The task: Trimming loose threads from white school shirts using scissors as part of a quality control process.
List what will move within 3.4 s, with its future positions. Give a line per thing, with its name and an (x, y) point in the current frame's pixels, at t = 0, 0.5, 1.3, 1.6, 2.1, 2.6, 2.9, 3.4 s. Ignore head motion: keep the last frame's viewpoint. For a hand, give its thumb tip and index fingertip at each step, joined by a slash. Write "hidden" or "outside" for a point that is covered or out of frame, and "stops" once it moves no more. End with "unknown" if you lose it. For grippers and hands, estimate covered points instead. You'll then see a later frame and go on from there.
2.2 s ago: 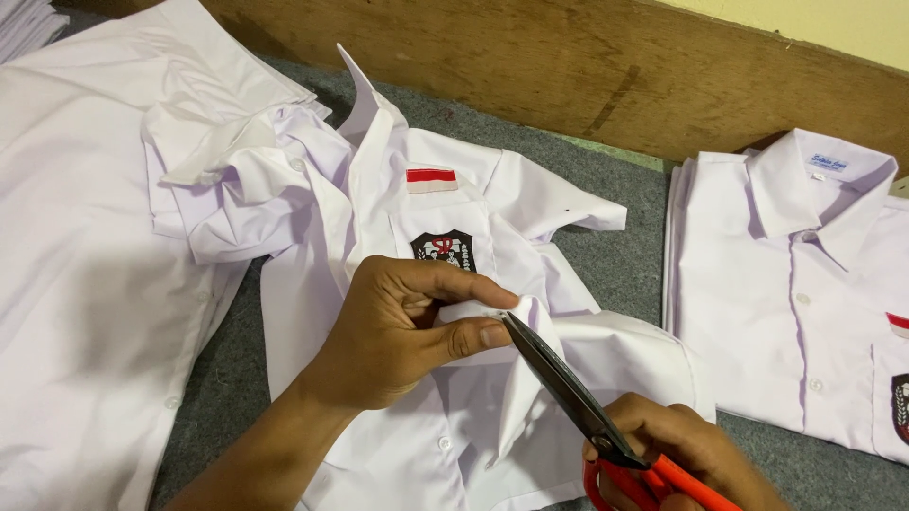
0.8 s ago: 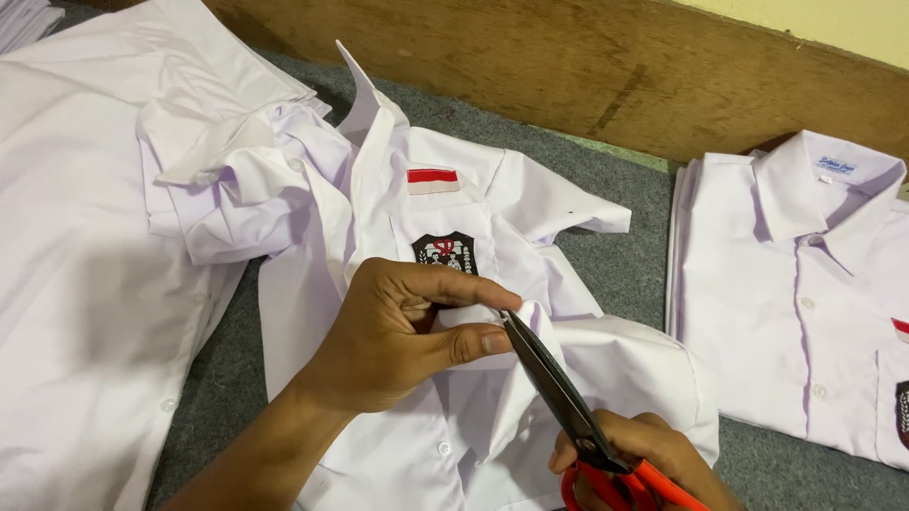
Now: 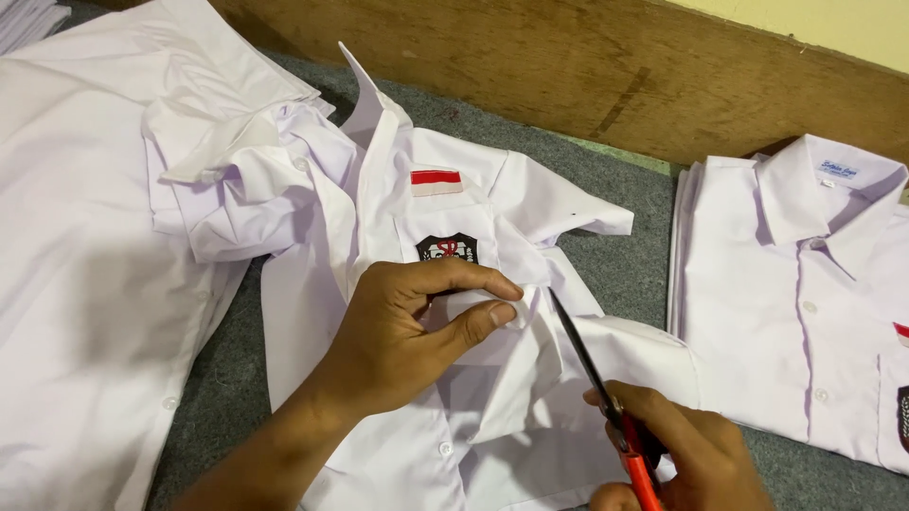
red-handled scissors: (616, 419) (609, 391) (608, 381) (613, 377) (610, 374) (605, 373) (600, 371) (614, 364)
white school shirt with badge: (469, 365) (470, 355) (467, 352) (466, 350) (465, 351) (464, 350) (466, 353) (455, 351)
left hand: (511, 314)/(518, 293) (497, 290)/(506, 286) (491, 278)/(499, 289) (488, 275)/(495, 288) (491, 278)/(497, 292) (495, 284)/(496, 301) (499, 288)/(500, 306) (470, 256)/(487, 265)
right hand: (583, 472)/(595, 403) (604, 419)/(613, 378) (614, 405)/(619, 353) (624, 392)/(625, 345) (620, 388)/(623, 340) (617, 388)/(619, 340) (618, 388)/(614, 339) (628, 391)/(625, 339)

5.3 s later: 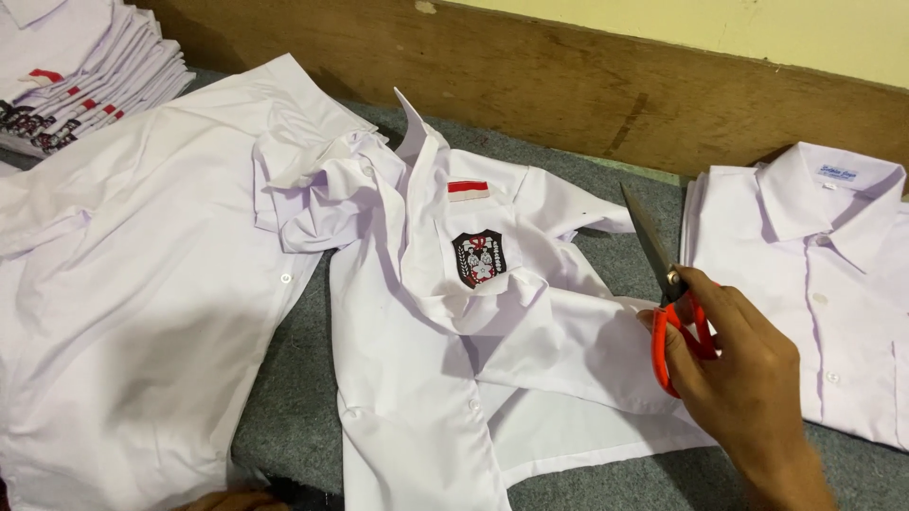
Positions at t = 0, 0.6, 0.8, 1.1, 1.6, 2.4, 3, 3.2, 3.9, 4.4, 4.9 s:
red-handled scissors: (672, 288) (658, 299) (649, 299) (646, 304) (628, 333) (589, 339) stops
white school shirt with badge: (476, 334) (482, 332) (489, 322) (490, 311) (491, 324) stops
left hand: (260, 506)/(272, 466) (441, 249)/(412, 200) (429, 228)/(447, 190) (442, 213)/(447, 185) (487, 281)/(482, 229) (482, 271)/(479, 259) (485, 281)/(474, 257) stops
right hand: (671, 323)/(679, 273) (647, 332)/(665, 288) (648, 334)/(649, 294) (650, 341)/(652, 291) (623, 361)/(630, 311) (596, 361)/(595, 314) (598, 371)/(595, 318) stops

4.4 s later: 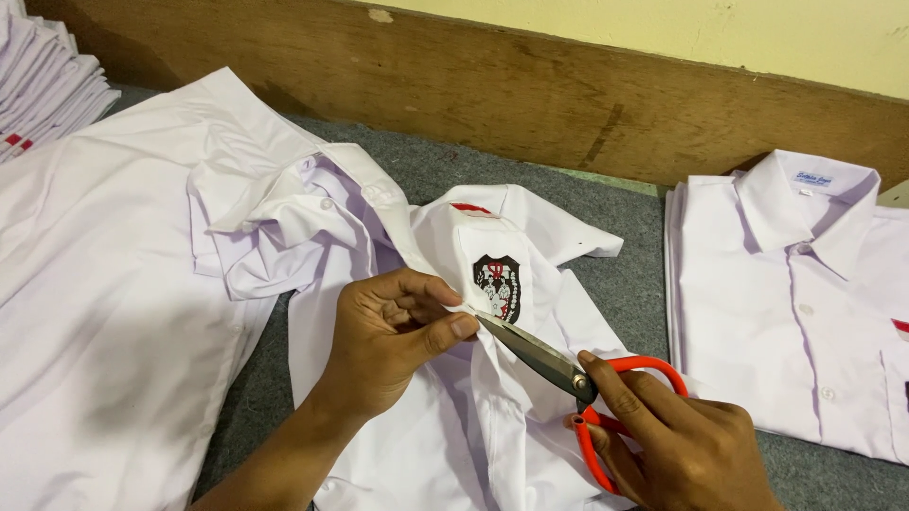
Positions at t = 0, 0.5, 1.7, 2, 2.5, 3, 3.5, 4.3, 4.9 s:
red-handled scissors: (584, 386) (582, 388) (566, 396) (566, 395) (584, 373) (578, 382) (579, 391) stops
white school shirt with badge: (476, 369) (476, 370) (466, 367) (459, 367) (454, 363) (464, 367) (465, 382) (472, 400) (474, 403)
left hand: (471, 328)/(458, 304) (471, 328)/(458, 303) (387, 240)/(347, 194) (372, 258)/(348, 186) (371, 268)/(380, 217) (447, 298)/(450, 276) (469, 329)/(480, 334) (493, 363)/(500, 362) (495, 360)/(490, 373)
right hand: (597, 416)/(588, 360) (596, 418)/(586, 362) (577, 420)/(561, 361) (576, 428)/(567, 362) (578, 410)/(587, 348) (576, 412)/(582, 354) (577, 407)/(584, 358) (575, 412)/(590, 362) (582, 410)/(590, 367)

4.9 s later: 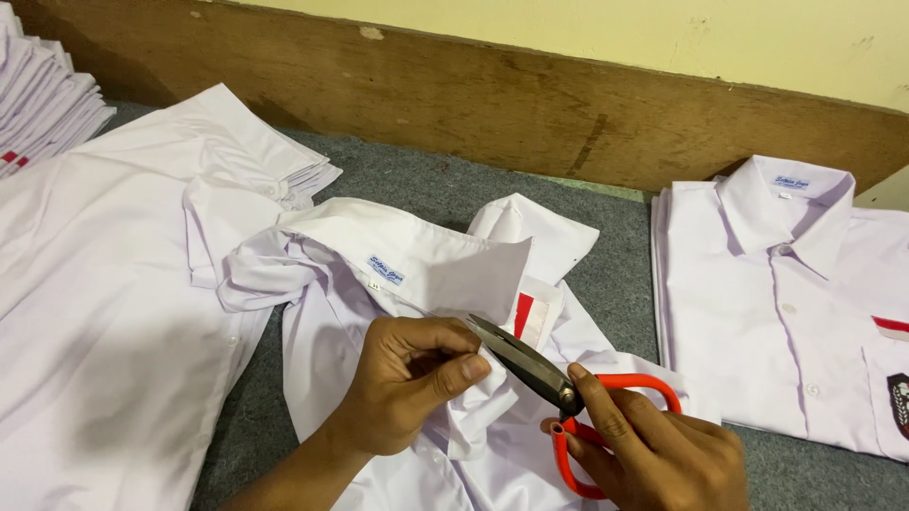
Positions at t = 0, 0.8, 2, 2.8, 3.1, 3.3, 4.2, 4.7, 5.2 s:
red-handled scissors: (570, 397) (614, 366) (609, 361) (708, 300) (732, 313) stops
white school shirt with badge: (466, 406) (451, 375) (458, 364) (473, 366) (469, 369) (469, 369) (459, 375) (463, 404) (494, 336)
left hand: (485, 363)/(481, 376) (405, 298)/(419, 292) (411, 299)/(427, 261) (279, 235)/(269, 230) (274, 228)/(262, 229) (274, 230)/(264, 232) (272, 219)/(286, 217) (340, 258)/(388, 240) (322, 239)/(278, 193)
right hand: (572, 411)/(578, 369) (600, 399)/(617, 345) (606, 385)/(616, 332) (682, 304)/(691, 270) (532, 243)/(522, 214) (521, 229)/(513, 218) (636, 41)/outside (468, 178)/(461, 169) (721, 55)/(727, 51)

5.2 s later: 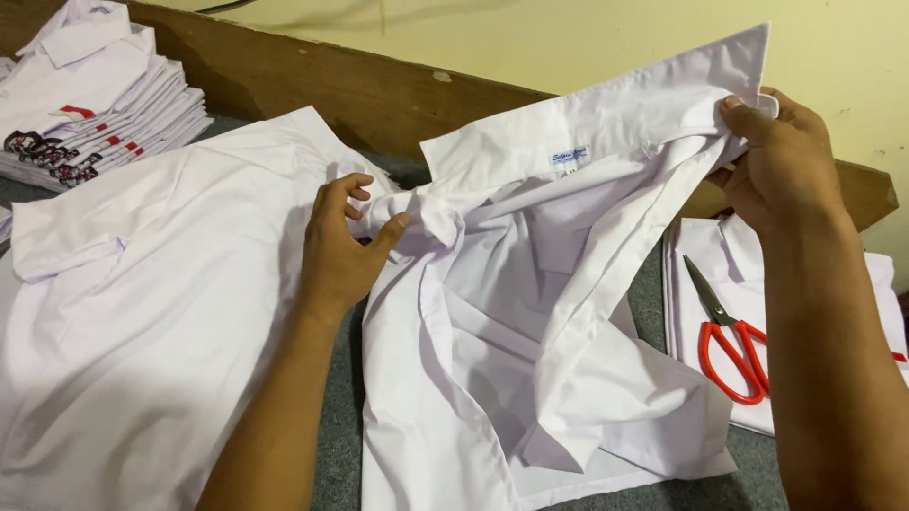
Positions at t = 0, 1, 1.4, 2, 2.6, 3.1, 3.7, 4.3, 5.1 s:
red-handled scissors: (723, 325) (723, 325) (723, 325) (723, 325) (723, 325) (723, 325) (723, 325) (725, 325) (768, 270)
white school shirt with badge: (533, 312) (570, 355) (379, 502) outside (527, 419) (511, 416) (519, 403) stops
left hand: (405, 219)/(374, 182) (481, 309)/(475, 289) unknown
right hand: (721, 108)/(725, 105) (788, 213)/(769, 210) outside/(891, 488) unknown

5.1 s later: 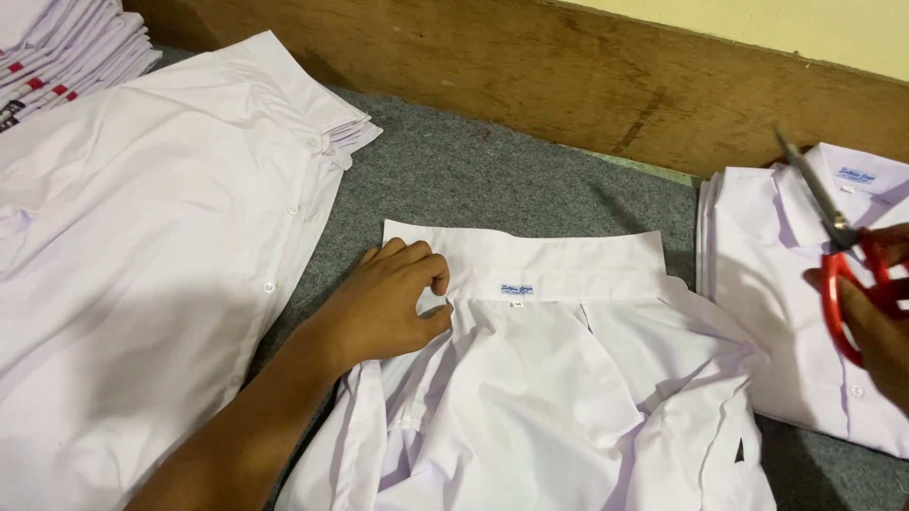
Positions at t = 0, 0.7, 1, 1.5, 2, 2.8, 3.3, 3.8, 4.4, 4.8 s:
red-handled scissors: (844, 241) (552, 309) (544, 319) (543, 315) (545, 314) (543, 311) (540, 310) (552, 290) (555, 286) (586, 269)
left hand: (444, 312)/(435, 298) (470, 316)/(444, 288) (468, 317)/(441, 286) (440, 304)/(434, 295) (449, 303)/(442, 299) (428, 289)/(437, 295) (425, 289)/(437, 295) (335, 192)/(333, 213) (393, 234)/(394, 224) (455, 313)/(459, 285)
right hand: (842, 270)/(861, 236) (576, 338)/(559, 294) (570, 347)/(563, 308) (568, 342)/(560, 309) (568, 343)/(563, 312) (565, 340)/(555, 305) (563, 340)/(554, 304) (574, 320)/(570, 282) (571, 315)/(571, 278) (588, 300)/(599, 262)

